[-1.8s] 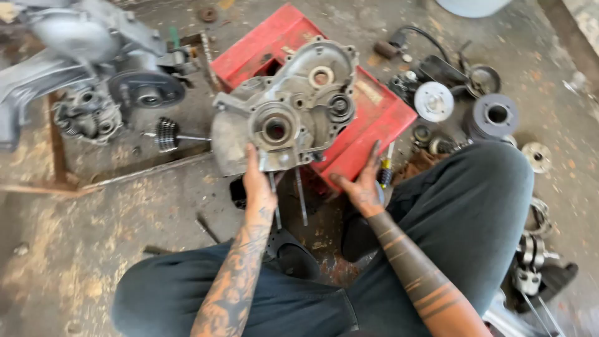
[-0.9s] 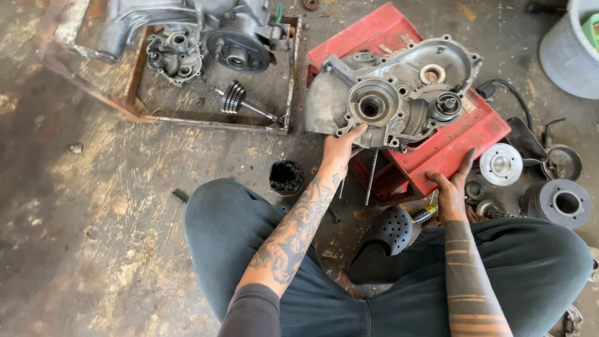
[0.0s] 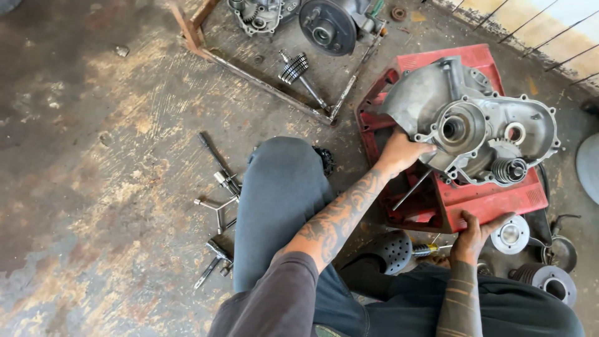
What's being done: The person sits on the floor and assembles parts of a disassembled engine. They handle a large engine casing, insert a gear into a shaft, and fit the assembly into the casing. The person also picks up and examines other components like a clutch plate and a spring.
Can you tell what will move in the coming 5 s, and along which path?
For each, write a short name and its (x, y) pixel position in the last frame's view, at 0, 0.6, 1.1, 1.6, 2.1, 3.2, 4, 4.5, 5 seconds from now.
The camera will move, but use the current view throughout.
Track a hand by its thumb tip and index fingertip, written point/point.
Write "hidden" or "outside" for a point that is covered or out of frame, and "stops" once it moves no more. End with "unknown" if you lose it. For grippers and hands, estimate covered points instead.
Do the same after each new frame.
grey aluminium engine casing half with spring and gear: (473, 126) (480, 127) (473, 126) (463, 126) (448, 128) (458, 125) stops
red plastic box cover: (459, 164) (466, 163) (465, 159) (468, 161) (445, 155) (499, 202) (446, 129) stops
can of black grease: (323, 160) (323, 160) (323, 160) (323, 160) (323, 160) (323, 160) (314, 170) (272, 126) (263, 115)
left hand: (430, 150)/(425, 129) (439, 148)/(431, 142) (438, 146)/(430, 148) (431, 150)/(422, 156) (436, 150)/(426, 157) (334, 183)/(329, 131) (283, 142)/(297, 160) (257, 97)/(251, 115) (244, 110)/(243, 110)
right hand: (469, 217)/(510, 214) (479, 212)/(508, 214) (485, 210)/(512, 214) (488, 214)/(513, 216) (494, 211)/(512, 204) (498, 210)/(536, 215) (341, 168)/(330, 179) (301, 130)/(291, 138) (282, 182)/(281, 182)

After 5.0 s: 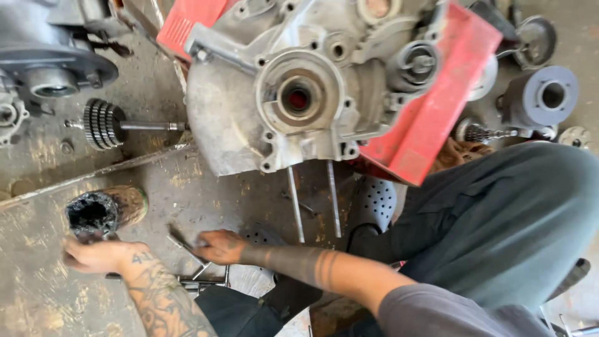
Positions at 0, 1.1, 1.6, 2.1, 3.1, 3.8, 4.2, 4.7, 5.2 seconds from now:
grey aluminium engine casing half with spring and gear: (314, 80) (271, 25) hidden hidden (224, 53) (236, 62) (250, 65) (273, 57) (289, 53)
can of black grease: (105, 212) hidden hidden hidden (90, 196) stops
left hand: (64, 245)/(68, 236) (226, 187)/(207, 145) unknown
right hand: (198, 253)/(201, 246) (593, 190)/(590, 182) (536, 146)/(540, 141) (411, 206)/(412, 192) (391, 204)/(394, 193) (416, 182)/(420, 174) (521, 148)/(525, 132) (547, 85)/(566, 47) (393, 85)/(417, 30)

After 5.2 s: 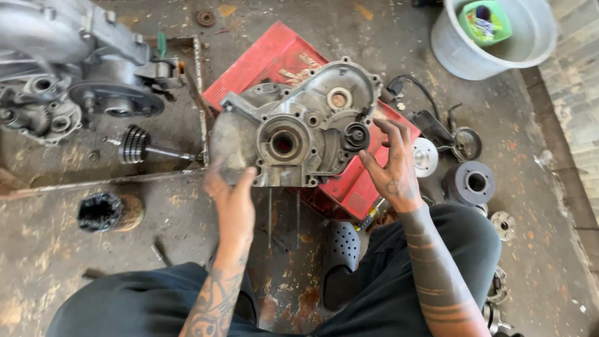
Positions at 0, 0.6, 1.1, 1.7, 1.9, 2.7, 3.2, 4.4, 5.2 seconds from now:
grey aluminium engine casing half with spring and gear: (298, 126) (331, 137) (331, 141) (329, 141) (330, 140) (326, 131) (323, 128) (303, 119) (307, 118)
left hand: (254, 171)/(220, 160) (317, 195)/(284, 162) (320, 199)/(287, 162) (321, 201)/(288, 162) (320, 201)/(287, 161) (316, 193)/(282, 157) (317, 191)/(277, 153) (310, 191)/(259, 154) (308, 195)/(262, 151)
right hand: (361, 152)/(376, 121) (375, 165)/(376, 145) (378, 168)/(377, 150) (377, 169)/(374, 149) (379, 167)/(387, 141) (368, 162)/(372, 136) (366, 155)/(386, 120) (344, 138)/(365, 114) (345, 140)/(368, 109)

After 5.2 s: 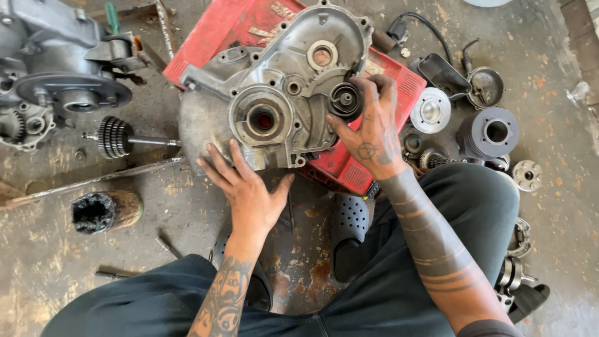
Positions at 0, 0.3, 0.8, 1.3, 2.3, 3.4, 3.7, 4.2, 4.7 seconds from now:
grey aluminium engine casing half with spring and gear: (279, 95) (285, 97) (298, 100) (297, 101) (299, 101) (298, 99) (296, 98) (284, 93) (262, 95)
left hand: (293, 182)/(231, 140) (297, 181)/(237, 138) (302, 176)/(246, 138) (300, 176)/(247, 139) (299, 176)/(248, 141) (299, 174)/(247, 137) (297, 172)/(245, 136) (296, 177)/(237, 135) (286, 172)/(223, 142)
right hand: (326, 119)/(352, 77) (330, 119)/(349, 77) (342, 125)/(355, 87) (345, 128)/(357, 91) (336, 121)/(372, 96) (341, 125)/(366, 94) (340, 124)/(367, 95) (328, 117)/(357, 84) (318, 113)/(340, 74)

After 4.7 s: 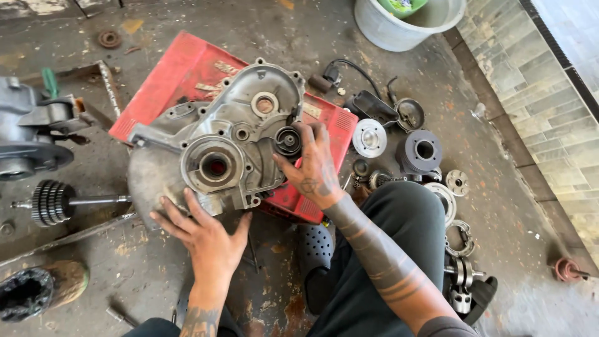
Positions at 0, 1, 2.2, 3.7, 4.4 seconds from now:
grey aluminium engine casing half with spring and gear: (225, 145) (224, 144) (258, 149) (220, 141) (223, 143)
left hand: (252, 215)/(188, 192) (253, 217)/(187, 188) (264, 215)/(215, 184) (223, 217)/(182, 175) (285, 191)/(260, 132)
right hand: (278, 158)/(294, 124) (272, 159)/(294, 128) (299, 168)/(304, 153) (269, 160)/(295, 116) (263, 160)/(288, 124)

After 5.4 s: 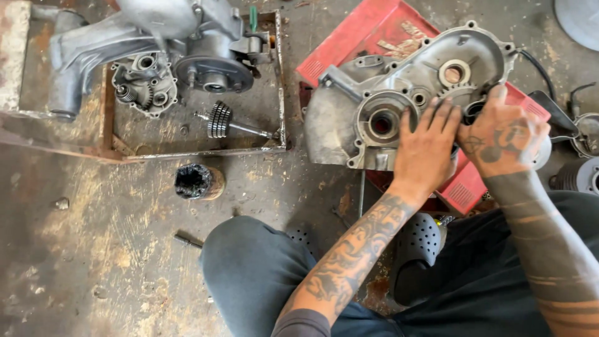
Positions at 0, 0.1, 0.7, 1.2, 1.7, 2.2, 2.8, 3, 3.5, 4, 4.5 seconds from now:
grey aluminium engine casing half with spring and gear: (407, 103) (407, 104) (416, 102) (368, 102) (381, 100) (383, 102) (379, 114) (380, 114) (386, 105) (371, 107) (371, 108)
left hand: (449, 145)/(459, 106) (454, 144)/(455, 106) (458, 139)/(460, 100) (423, 151)/(428, 100) (435, 143)/(436, 99) (423, 160)/(436, 110) (423, 156)/(443, 136) (430, 157)/(443, 141) (414, 170)/(435, 131) (400, 167)/(413, 118) (401, 166)/(420, 115)
right hand: (466, 116)/(497, 106) (465, 113)/(495, 103) (467, 107)/(486, 114) (422, 119)/(447, 102) (438, 109)/(457, 103) (433, 125)/(453, 117) (425, 143)/(453, 132) (432, 147)/(451, 135) (437, 155)/(447, 116) (464, 124)/(445, 92) (449, 132)/(438, 90)

